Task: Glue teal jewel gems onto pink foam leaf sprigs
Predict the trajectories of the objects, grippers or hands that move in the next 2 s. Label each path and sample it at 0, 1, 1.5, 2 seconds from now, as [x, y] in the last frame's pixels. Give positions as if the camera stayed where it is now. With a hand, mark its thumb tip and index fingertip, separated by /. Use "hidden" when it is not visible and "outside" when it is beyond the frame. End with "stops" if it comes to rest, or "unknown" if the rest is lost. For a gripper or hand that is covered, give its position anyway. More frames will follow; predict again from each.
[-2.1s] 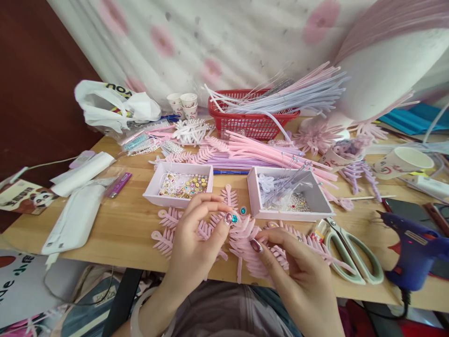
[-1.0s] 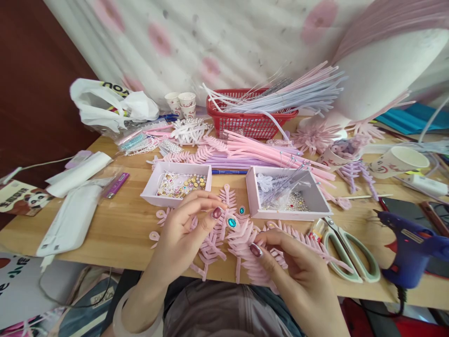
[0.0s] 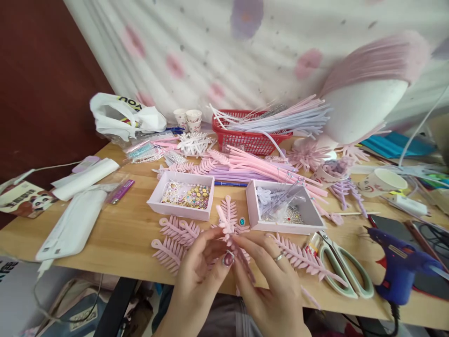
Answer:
pink leaf sprig: [230, 245] [123, 218] [114, 213] [114, 213]
pink leaf sprig: hidden hidden [209, 160] [210, 135]
left hand: [228, 252]/[224, 231] [125, 223]/[126, 215] [135, 222]/[143, 220] [122, 226]/[130, 217]
right hand: [239, 254]/[230, 240] [299, 262]/[295, 294] [207, 161]/[211, 152] [208, 141]/[215, 135]

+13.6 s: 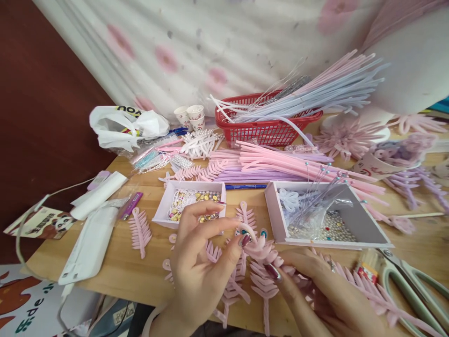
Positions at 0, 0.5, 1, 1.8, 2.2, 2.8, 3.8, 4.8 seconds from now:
pink leaf sprig: [265, 253] [263, 256] [266, 255] [269, 255] [271, 256] [271, 257] [267, 262] [268, 256]
teal jewel gem: [243, 233] [242, 235] [249, 231] [249, 235] [250, 235] [258, 229] [252, 234] [258, 228]
left hand: [234, 234]/[239, 226] [235, 237]/[238, 229] [238, 236]/[248, 219] [242, 240]/[251, 232] [245, 239]/[252, 231] [237, 227]/[245, 221] [240, 236]/[250, 229] [248, 255]/[238, 226]
right hand: [278, 272]/[271, 265] [276, 270]/[270, 269] [272, 261]/[269, 263] [279, 268]/[273, 263] [281, 268]/[276, 265] [281, 261]/[276, 263] [277, 265]/[272, 268] [279, 262]/[272, 263]

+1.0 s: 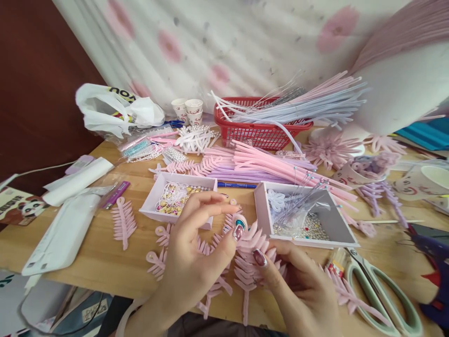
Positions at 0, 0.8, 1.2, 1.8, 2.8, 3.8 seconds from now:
left hand: [228, 229]/[240, 212] [231, 233]/[242, 225] [234, 232]/[243, 224] [228, 220]/[236, 215] [229, 229]/[240, 223] [235, 247]/[229, 220]
right hand: [257, 254]/[254, 255] [262, 260]/[258, 256] [264, 261]/[260, 258] [265, 254]/[260, 257] stops

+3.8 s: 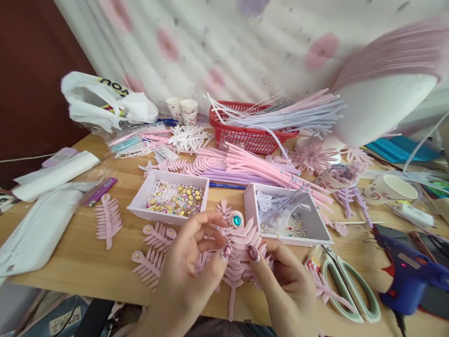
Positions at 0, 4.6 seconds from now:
pink leaf sprig: [243, 245] [234, 254]
left hand: [225, 244]/[220, 218] [186, 193]/[193, 199]
right hand: [251, 250]/[244, 252] [237, 213]/[222, 213]

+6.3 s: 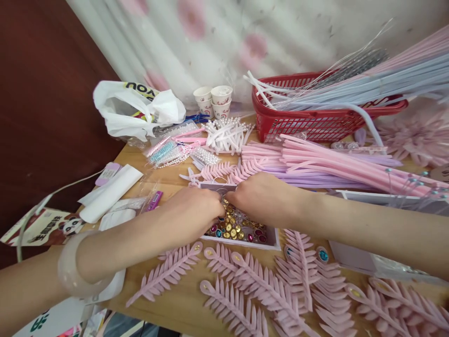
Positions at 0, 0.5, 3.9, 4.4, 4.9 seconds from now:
pink leaf sprig: [247, 168] [251, 168] hidden hidden outside
left hand: [212, 219]/[212, 230] [216, 213]/[214, 221] [212, 222]/[209, 236] [211, 228]/[216, 233] [238, 197]/[231, 197]

